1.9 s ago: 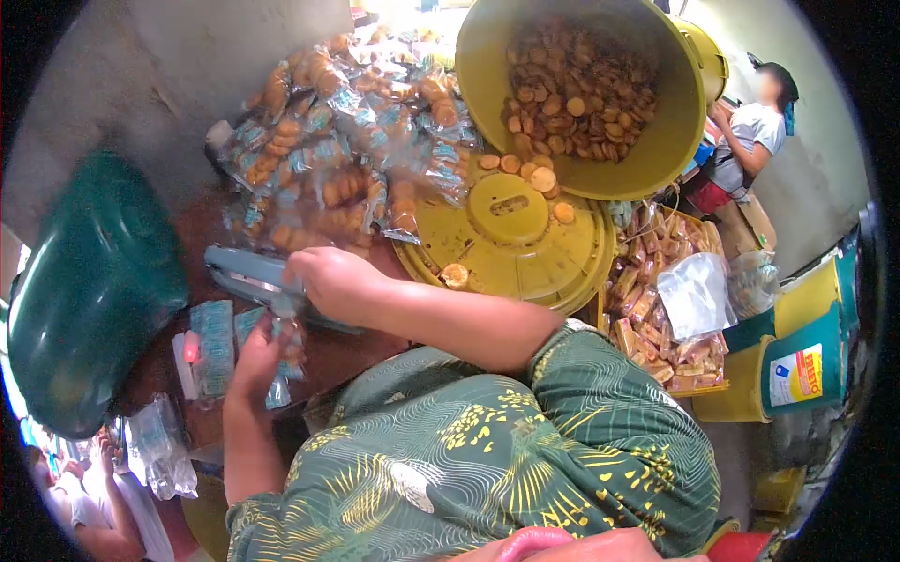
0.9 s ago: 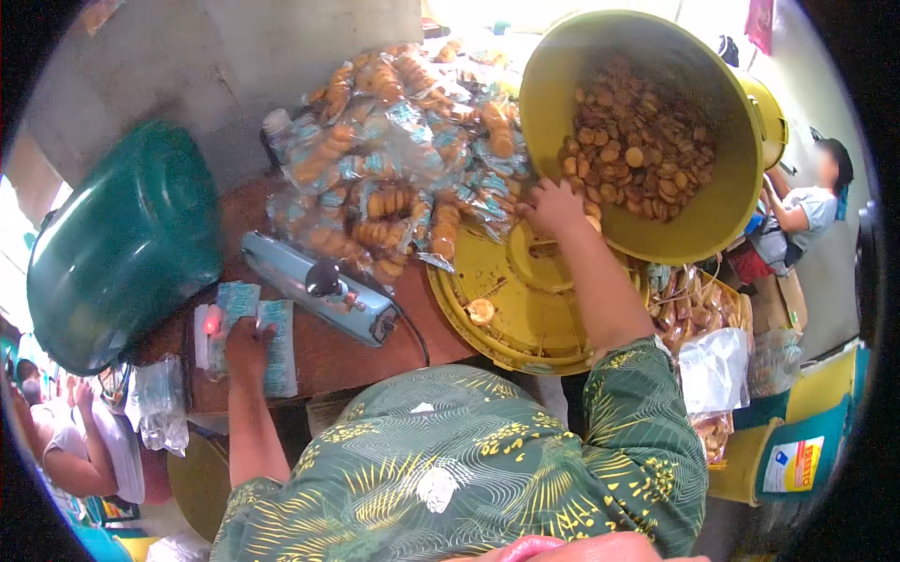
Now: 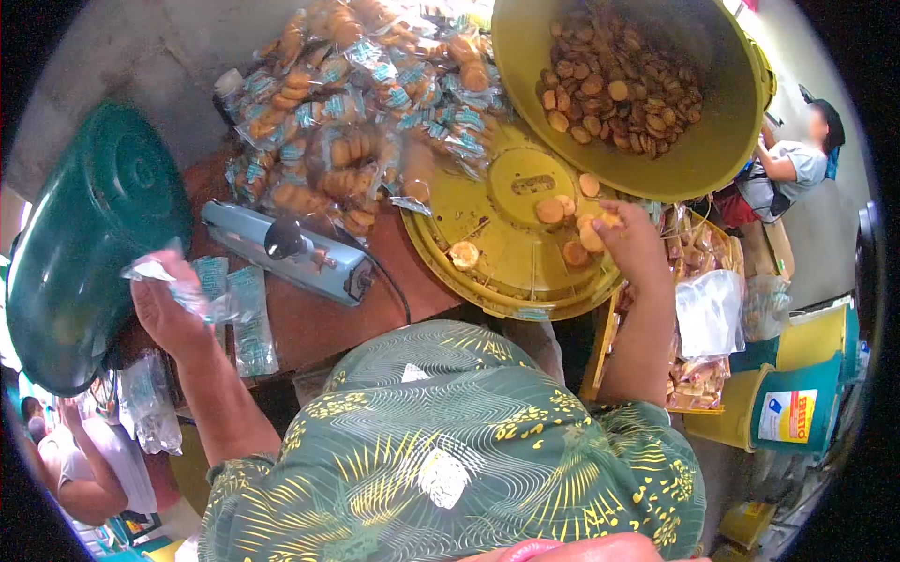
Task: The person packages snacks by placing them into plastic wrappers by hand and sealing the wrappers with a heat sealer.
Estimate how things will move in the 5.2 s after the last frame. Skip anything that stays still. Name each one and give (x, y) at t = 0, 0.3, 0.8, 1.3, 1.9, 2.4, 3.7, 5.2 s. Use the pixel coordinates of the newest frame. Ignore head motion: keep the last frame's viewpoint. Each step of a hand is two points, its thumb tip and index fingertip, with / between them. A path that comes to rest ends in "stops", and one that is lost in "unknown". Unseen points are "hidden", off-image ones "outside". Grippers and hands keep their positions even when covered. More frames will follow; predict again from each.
clear teal-printed biscuit wrapper: (176, 285) (340, 283) (376, 298) (405, 311) (424, 304) (428, 304) (435, 291) (447, 299)
round golden biscuits: (592, 233) (589, 234) (575, 232) (541, 266) (455, 272) (440, 283) hidden hidden
left hand: (156, 271)/(161, 256) (306, 258)/(303, 250) (364, 276)/(362, 268) (402, 302)/(407, 284) (430, 297)/(440, 261) (428, 311)/(437, 262) (435, 323)/(441, 287) (451, 340)/(462, 290)
right hand: (595, 226)/(603, 209) (583, 249)/(595, 224) (569, 254)/(582, 226) (538, 276)/(546, 252) (464, 283)/(475, 265) (452, 295)/(457, 277) (536, 264)/(544, 243) (480, 273)/(485, 258)

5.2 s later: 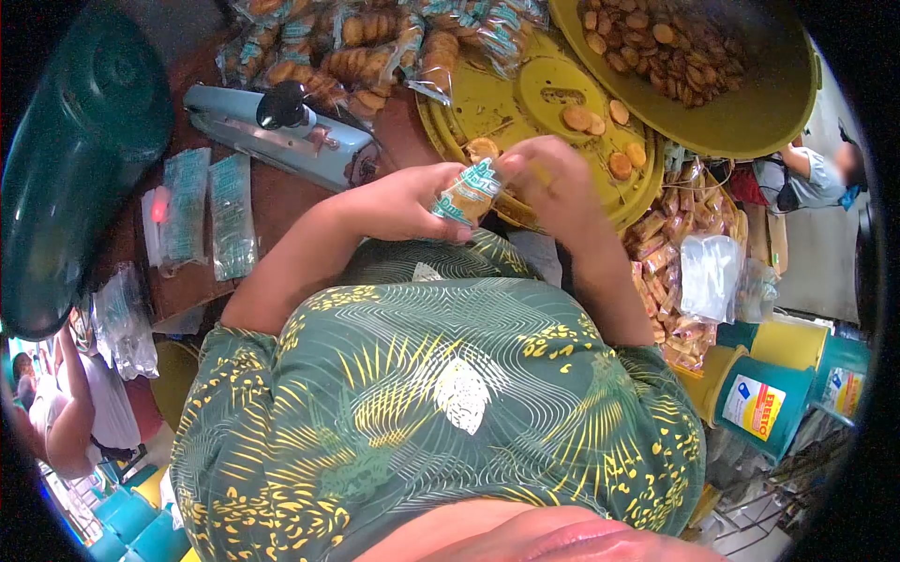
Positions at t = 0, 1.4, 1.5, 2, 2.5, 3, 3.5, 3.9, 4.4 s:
blue heat sealer: (280, 136) (280, 136) (280, 136) (280, 136) (280, 136) (280, 136) (280, 136) (269, 129) (260, 136)
clear teal-printed biscuit wrapper: (465, 195) (453, 176) (453, 177) (461, 191) (462, 191) (446, 143) (443, 284) (287, 186) (269, 183)
round golden biscuit: (577, 118) (579, 126) (566, 127) (551, 114) (501, 162) hidden hidden hidden hidden
left hand: (467, 242)/(482, 188) (463, 225)/(476, 172) (465, 224)/(476, 171) (465, 238)/(480, 183) (468, 237)/(483, 186) (455, 193)/(459, 127) (270, 180)/(367, 138) (276, 195)/(281, 169) (252, 196)/(261, 173)
right hand: (510, 169)/(515, 155) (574, 127)/(588, 115) (568, 135)/(579, 123) (542, 111)/(554, 114) (510, 145)/(510, 136) (481, 93)/(499, 83) (434, 132)/(439, 13) (310, 129)/(290, 88) (298, 102)/(274, 81)

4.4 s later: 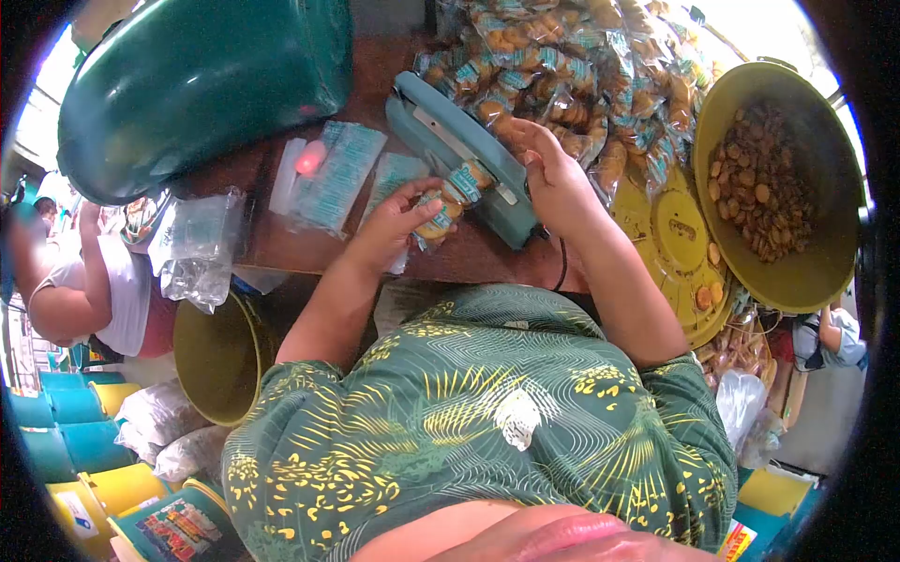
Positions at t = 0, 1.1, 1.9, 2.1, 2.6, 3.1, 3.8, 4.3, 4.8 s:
blue heat sealer: (464, 157) (491, 165) stops
clear teal-printed biscuit wrapper: (450, 201) (522, 245) hidden hidden hidden hidden hidden hidden hidden
clear teal-printed biscuit wrapper: hidden hidden hidden hidden (345, 156) (351, 156) (351, 121) (612, 255) (607, 269)
round golden biscuits: hidden hidden hidden hidden hidden (687, 257) (669, 290) (682, 256) (670, 308)
left hand: (434, 204)/(441, 188) (505, 264)/(509, 214) (389, 168)/(369, 151) (392, 165)/(367, 137) (385, 164)/(371, 154) (390, 166)/(380, 155) (345, 76)/(357, 81) (606, 235)/(601, 219) (598, 256)/(605, 249)
right hand: (528, 153)/(514, 124) (560, 226)/(568, 209) (714, 246)/(720, 248) (707, 237)/(716, 235) (698, 160)/(703, 154) (683, 261)/(688, 254) (677, 290)/(681, 281) (692, 257)/(695, 245) (672, 305)/(680, 301)

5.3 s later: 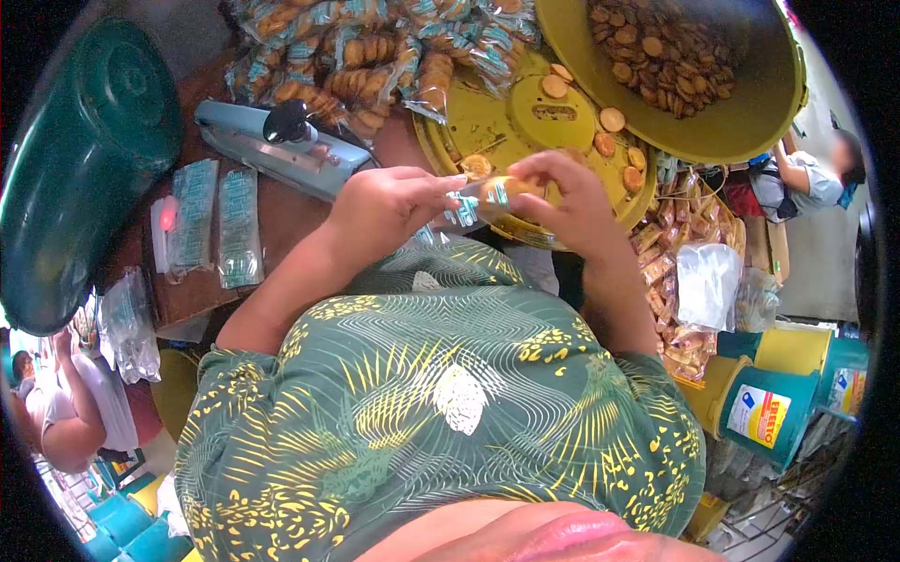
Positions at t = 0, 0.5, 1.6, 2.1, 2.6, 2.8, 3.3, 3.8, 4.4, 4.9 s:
clear teal-printed biscuit wrapper: (464, 208) (455, 198) (466, 201) (458, 206) (465, 209) (457, 206) (457, 205) (439, 169) (443, 168) (446, 151)
round golden biscuit: (559, 163) (559, 163) (559, 163) (527, 177) (497, 177) hidden hidden hidden hidden hidden
round golden biscuit: hidden hidden hidden hidden hidden hidden (499, 149) (448, 140) hidden hidden
left hand: (442, 209)/(454, 183) (456, 228)/(462, 206) (455, 224)/(463, 196) (465, 243)/(477, 203) (462, 246)/(480, 205) (459, 247)/(476, 196) (461, 244)/(477, 190) (459, 204)/(463, 159) (452, 212)/(459, 167) (431, 214)/(447, 165)
right hand: (513, 199)/(519, 178) (488, 172)/(498, 153) (495, 186)/(495, 167) (513, 157)/(520, 146) (506, 174)/(506, 158) (488, 171)/(490, 158) (509, 146)/(512, 134) (453, 148)/(468, 134) (462, 132)/(470, 122) (553, 80)/(565, 84)

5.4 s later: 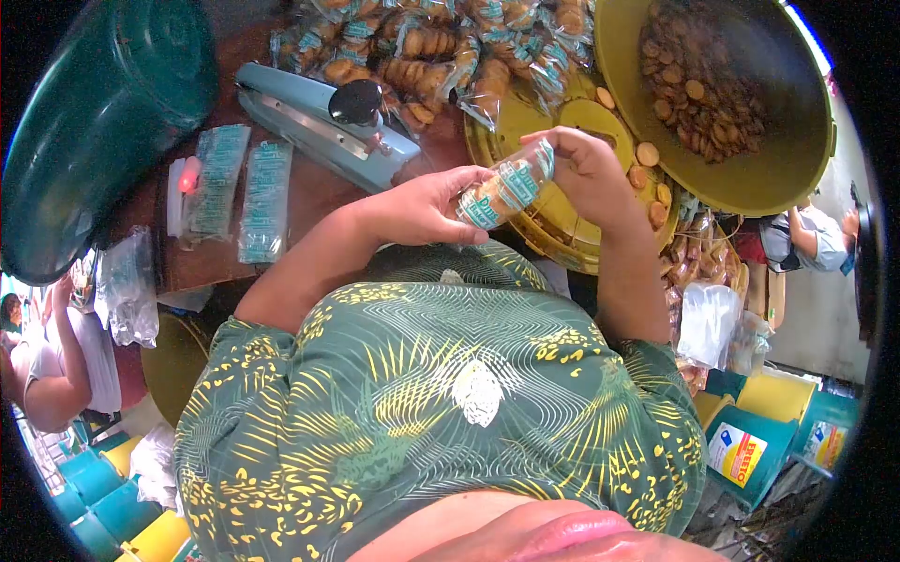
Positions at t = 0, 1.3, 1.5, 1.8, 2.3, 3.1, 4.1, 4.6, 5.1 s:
blue heat sealer: (326, 126) (326, 126) (328, 122) (326, 125) (318, 129) (379, 128) stops
clear teal-printed biscuit wrapper: (505, 187) (338, 158) (327, 168) (328, 169) (322, 167) outside hidden hidden hidden
clear teal-printed biscuit wrapper: hidden hidden hidden hidden hidden hidden (182, 131) (433, 184) (507, 215)
round golden biscuit: hidden hidden hidden hidden hidden hidden (617, 125) (623, 153) (527, 195)
round golden biscuit: hidden hidden hidden hidden hidden hidden (616, 169) (616, 169) (585, 172)
left hand: (486, 236)/(503, 185) (325, 170)/(332, 148) (316, 171)/(325, 151) (316, 174)/(328, 154) (329, 170)/(323, 141) (280, 154)/(267, 138) (172, 129)/(179, 124) (403, 162)/(416, 148) (502, 223)/(521, 179)
right hand: (533, 162)/(525, 147) (413, 43)/(403, 15) (394, 91)/(373, 62) (389, 101)/(373, 87) (384, 92)/(372, 89) (650, 43)/(649, 39) (618, 121)/(626, 118) (621, 158)/(626, 146) (531, 220)/(540, 200)

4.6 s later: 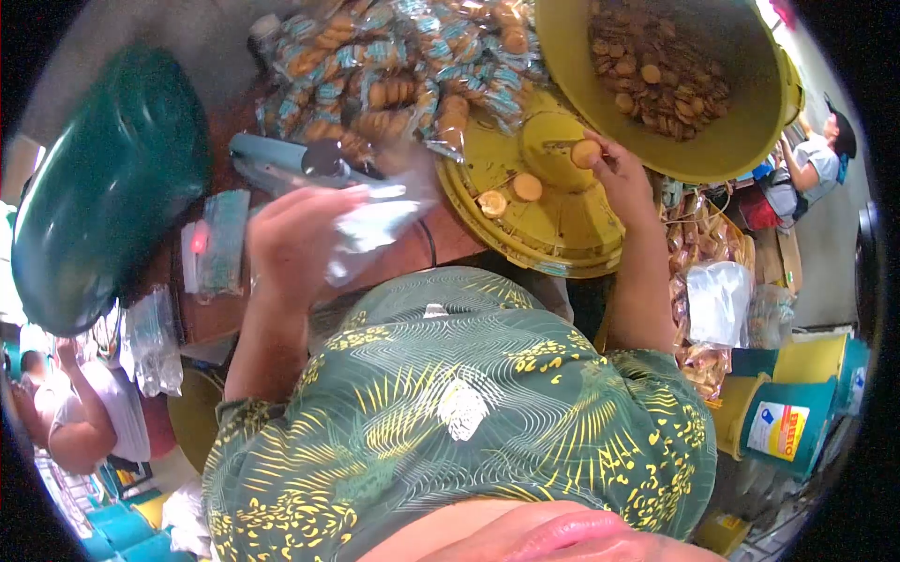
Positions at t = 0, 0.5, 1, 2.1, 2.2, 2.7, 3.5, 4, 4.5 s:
clear teal-printed biscuit wrapper: (377, 222) (463, 238) (453, 226) (462, 237) (463, 236) (471, 239) (470, 240) (481, 241) (475, 237)
round golden biscuit: (585, 153) (475, 215) hidden hidden hidden hidden hidden hidden hidden
round golden biscuit: (526, 187) (525, 187) (524, 187) (477, 226) hidden hidden hidden hidden hidden
round golden biscuit: hidden (607, 177) (607, 177) (607, 177) (607, 177) (607, 177) (493, 219) (497, 225) hidden
left hand: (348, 208)/(356, 194) (463, 246)/(472, 202) (456, 249)/(464, 229) (464, 248)/(467, 227) (467, 252)/(469, 227) (480, 273)/(486, 235) (483, 268)/(493, 223) (487, 277)/(493, 227) (488, 264)/(494, 221)
right hand: (583, 159)/(587, 145) (483, 238)/(488, 217) (530, 183)/(535, 170) (496, 219)/(507, 205) (494, 217)/(504, 204) (530, 184)/(533, 173) (497, 209)/(508, 202) (502, 210)/(511, 206) (493, 209)/(505, 197)

